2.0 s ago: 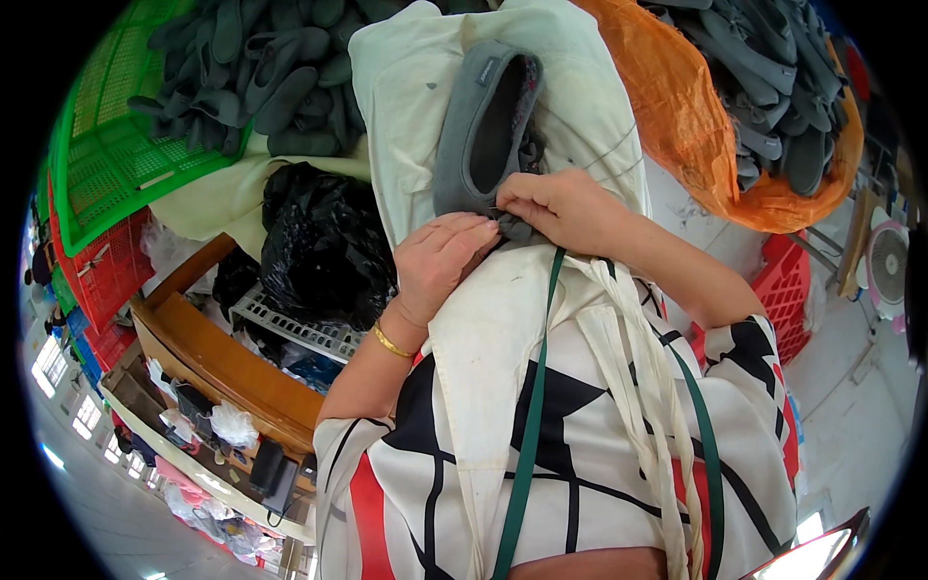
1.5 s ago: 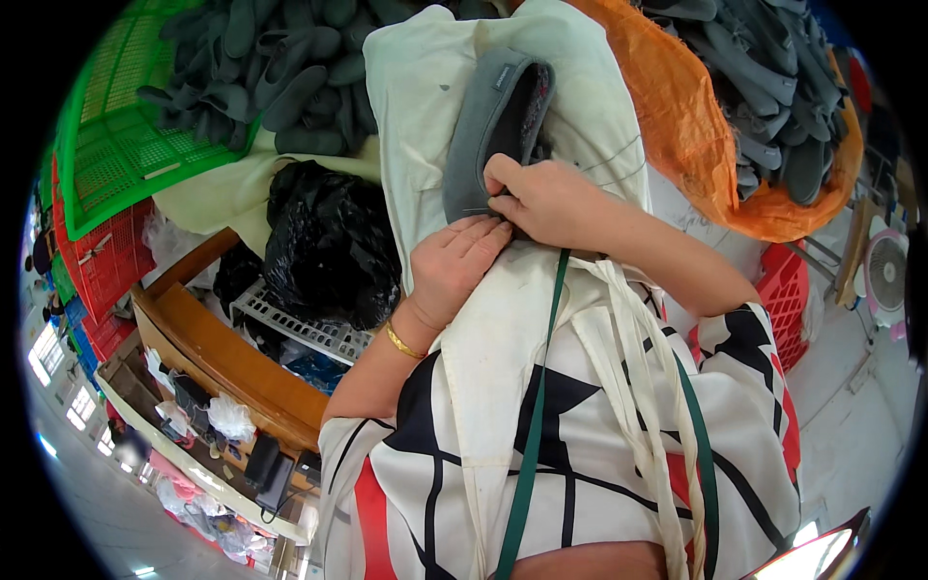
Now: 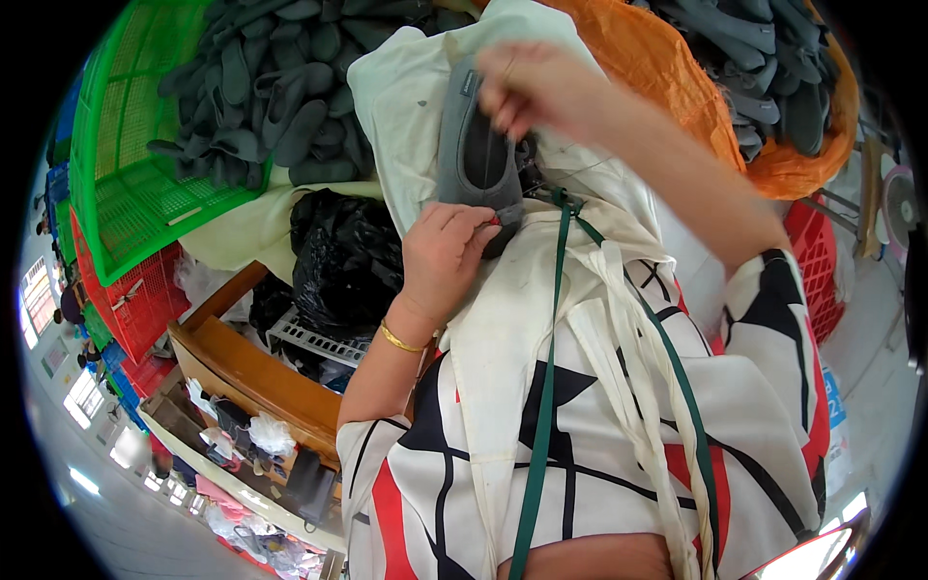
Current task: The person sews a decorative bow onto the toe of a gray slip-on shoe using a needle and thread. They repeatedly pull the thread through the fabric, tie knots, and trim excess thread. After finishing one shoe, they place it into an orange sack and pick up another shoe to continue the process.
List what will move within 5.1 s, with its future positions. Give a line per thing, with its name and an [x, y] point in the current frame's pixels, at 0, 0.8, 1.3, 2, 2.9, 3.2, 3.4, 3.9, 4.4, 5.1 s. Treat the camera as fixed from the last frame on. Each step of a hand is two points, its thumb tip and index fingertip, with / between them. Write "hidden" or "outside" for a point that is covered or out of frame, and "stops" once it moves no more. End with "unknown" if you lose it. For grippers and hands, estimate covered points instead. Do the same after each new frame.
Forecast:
gray slip-on shoe with bow: [480, 157] [478, 153] [484, 152] [483, 142] stops
sewing needle with gray thread: [502, 80] hidden hidden [501, 211] [495, 211] [496, 211] [495, 210] [488, 209] [484, 200] hidden
right hand: [482, 70]/[478, 83] outside unknown

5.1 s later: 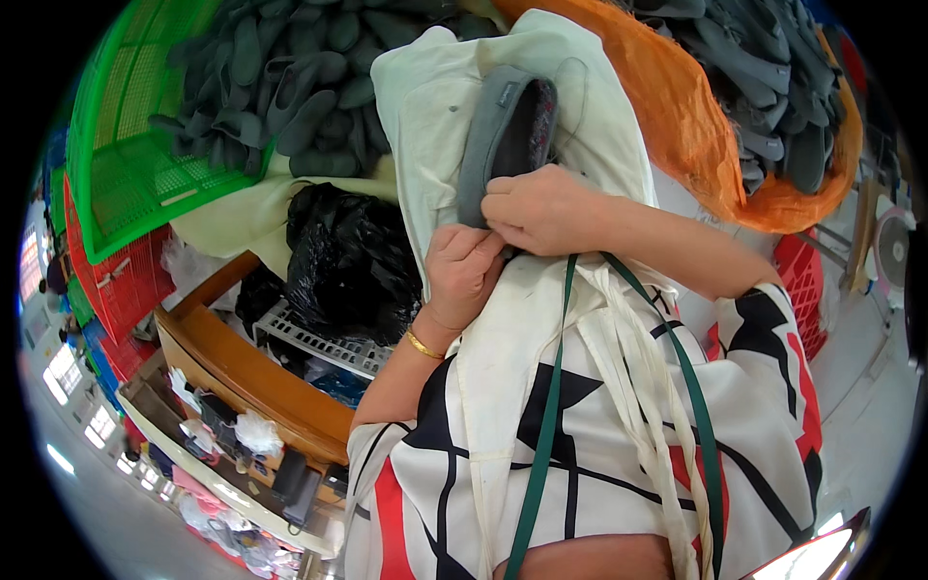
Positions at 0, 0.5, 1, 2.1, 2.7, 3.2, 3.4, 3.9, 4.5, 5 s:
gray slip-on shoe with bow: [506, 151] [503, 162] [504, 165] [501, 162] [457, 188] [475, 160] stops
sewing needle with gray thread: hidden hidden hidden [518, 172] [483, 148] [450, 127] [451, 128] [457, 134] [479, 45] [524, 113]
left hand: [494, 252]/[505, 235] [500, 244]/[502, 225] [491, 240]/[499, 225] [499, 259]/[458, 238] [376, 137]/[389, 116] [446, 143]/[426, 138] [446, 153]/[430, 144] [453, 154]/[444, 153] [424, 122]/[426, 156] [413, 131]/[410, 164]
right hand: [497, 228]/[506, 221] [580, 45]/[562, 74] [793, 9]/[786, 8] [541, 201]/[548, 194] [654, 109]/[665, 103] [464, 118]/[449, 92] [470, 135]/[455, 119] [466, 141]/[469, 127] [487, 55]/[508, 63] [574, 59]/[589, 93]

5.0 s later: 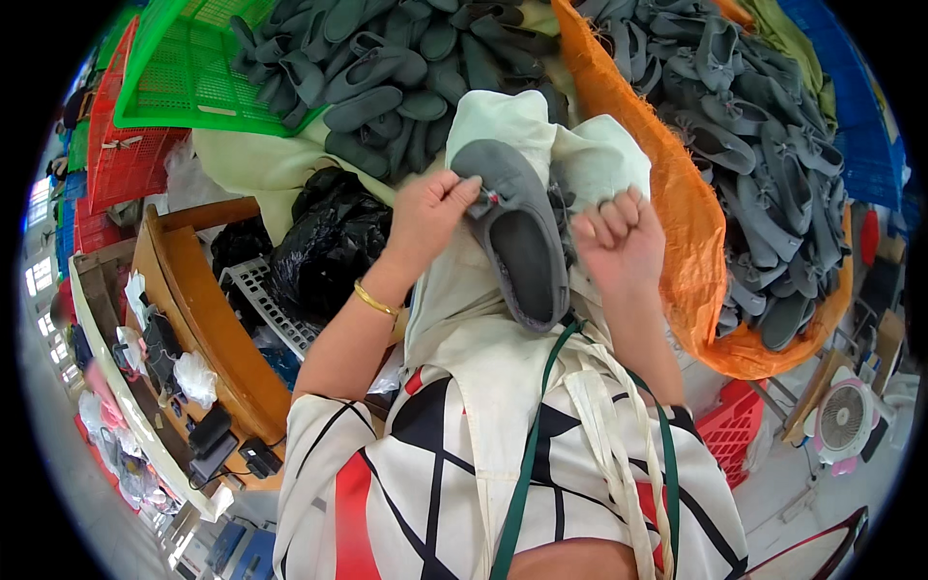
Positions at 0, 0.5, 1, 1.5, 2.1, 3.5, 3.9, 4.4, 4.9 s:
gray slip-on shoe with bow: [515, 232] [520, 235] [525, 240] [512, 246] [512, 246] [513, 249] [516, 257] [510, 241] [519, 241]
sewing needle with gray thread: [576, 215] [638, 264] [582, 219] [505, 206] [499, 203] [491, 184] [478, 180] [635, 161] [660, 167]
left hand: [477, 182]/[459, 209] [494, 194]/[486, 188] [523, 184]/[473, 182] [483, 189]/[474, 198] [482, 191]/[477, 198] [475, 184]/[484, 185] [481, 188]/[483, 192] [478, 184]/[472, 196] [481, 191]/[489, 174]
right hand: [637, 190]/[634, 223] [648, 261]/[643, 264] [596, 225]/[588, 218] [518, 219]/[516, 214] [515, 212]/[513, 206] [503, 186]/[509, 182] [495, 183]/[502, 185] [650, 149]/[640, 162] [665, 182]/[664, 161]

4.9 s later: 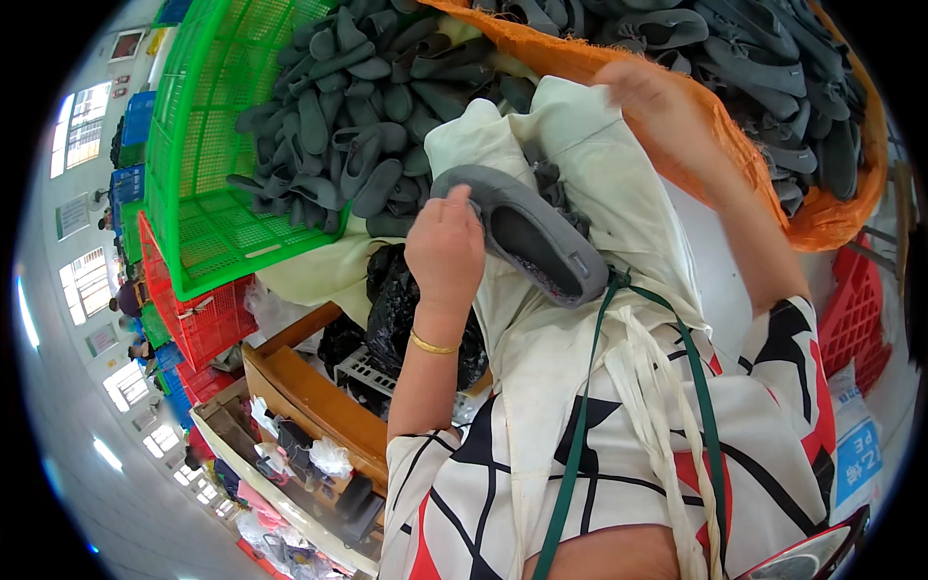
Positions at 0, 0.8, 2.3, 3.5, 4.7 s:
gray slip-on shoe with bow: [523, 232] [505, 245] [564, 276] [561, 271] [561, 265]
sewing needle with gray thread: [602, 90] [455, 128] [643, 242] [782, 188] [617, 204]
left hand: [468, 210]/[465, 193] [466, 210]/[451, 181] [561, 227]/[557, 238] [542, 231]/[544, 238] [546, 218]/[536, 212]
right hand: [617, 100]/[600, 82] [455, 108]/[466, 149] [653, 232]/[647, 230] [801, 184]/[797, 187] [630, 220]/[628, 208]

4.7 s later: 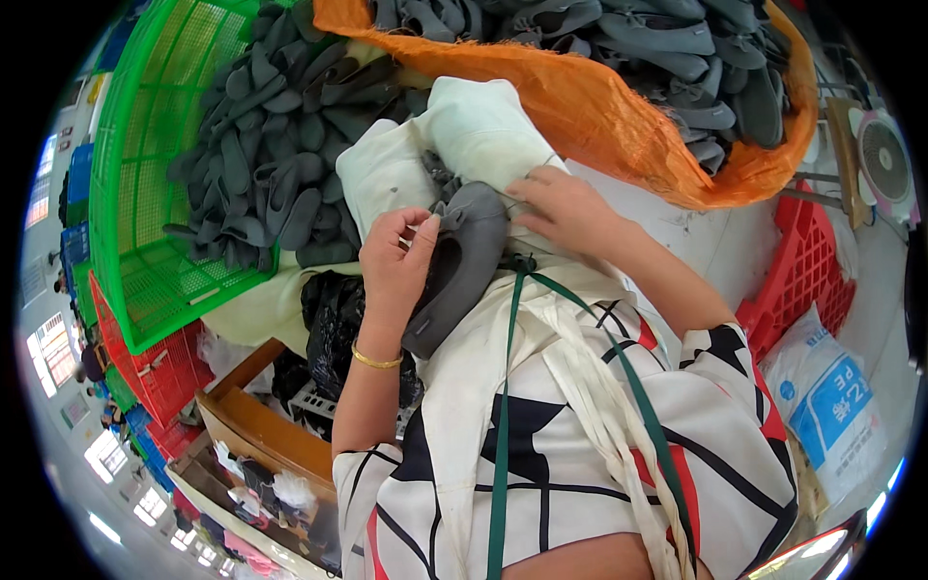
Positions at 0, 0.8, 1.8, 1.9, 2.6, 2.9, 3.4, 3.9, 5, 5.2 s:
gray slip-on shoe with bow: [460, 265] [473, 275] [470, 260] [469, 260] [431, 258] [433, 258] [450, 256] [458, 259] [473, 265] [472, 265]
sewing needle with gray thread: [508, 194] [464, 218] [738, 113] [737, 113] [815, 92] [837, 78] [603, 106] [465, 186] [459, 205] [459, 206]
small black thread snips: [515, 262] [515, 262] [515, 262] [515, 262] [515, 262] [515, 262] [515, 262] [515, 262] [473, 205] [474, 205]
left hand: [435, 222]/[427, 218] [457, 244]/[458, 250] [450, 231]/[446, 230] [450, 231]/[446, 230] [441, 218]/[437, 216] [445, 215]/[441, 215] [435, 211]/[430, 212] [432, 205]/[435, 209] [444, 207]/[445, 211] [443, 207]/[445, 211]
right hand: [524, 207]/[519, 196] [482, 227]/[479, 223] [758, 107]/[753, 113] [759, 108]/[755, 113] [820, 98]/[813, 97] [842, 94]/[835, 95] [625, 106]/[618, 100] [480, 223]/[494, 208] [470, 215]/[484, 204] [468, 214]/[485, 205]

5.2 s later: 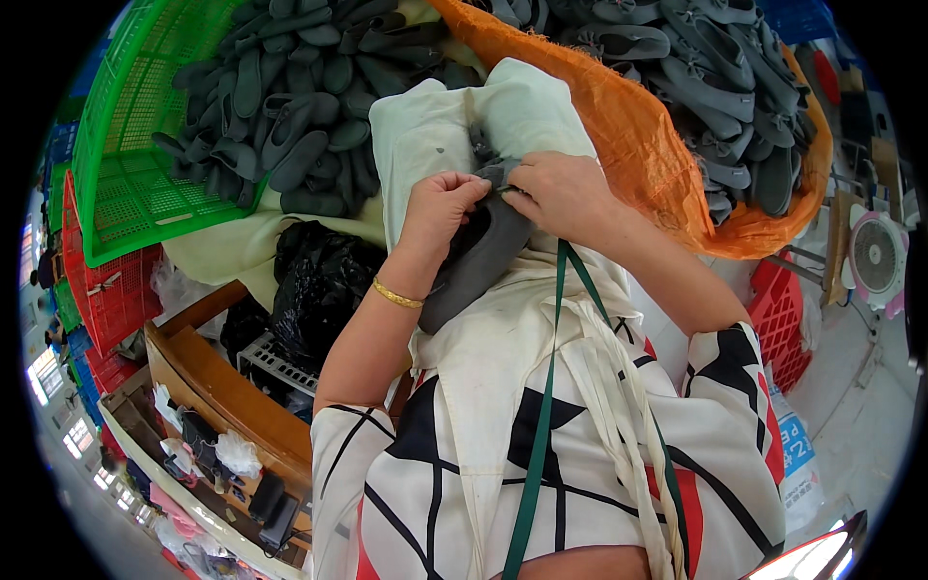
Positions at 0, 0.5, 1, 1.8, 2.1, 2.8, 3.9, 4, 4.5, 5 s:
gray slip-on shoe with bow: [478, 249] [488, 249] [494, 225] [490, 38] outside stops
sewing needle with gray thread: [505, 186] [534, 212] [589, 162] hidden hidden hidden hidden hidden hidden hidden
orange woven sack of gray shoes: [679, 101] [679, 101] [679, 101] [679, 101] [679, 101] [638, 28] [655, 54] [673, 55] [706, 70] [706, 70]
small black thread snips: [510, 190] [537, 244] [538, 256] [538, 256] [538, 256] hidden hidden hidden hidden hidden
left hand: [486, 182]/[485, 187] [507, 220]/[504, 219] [516, 220]/[519, 215] [613, 71]/[613, 22] [527, 25]/[519, 42] [488, 33]/[498, 37] outside outside [673, 124]/[681, 108] [682, 159]/[680, 163]
right hand: [513, 196]/[529, 193] [540, 232]/[543, 212] [581, 177]/[576, 171] [648, 47]/[655, 45] [688, 126]/[708, 117] [682, 159]/[686, 147] [625, 84]/[642, 74] [622, 94]/[642, 83] [674, 131]/[696, 108] [701, 175]/[708, 148]

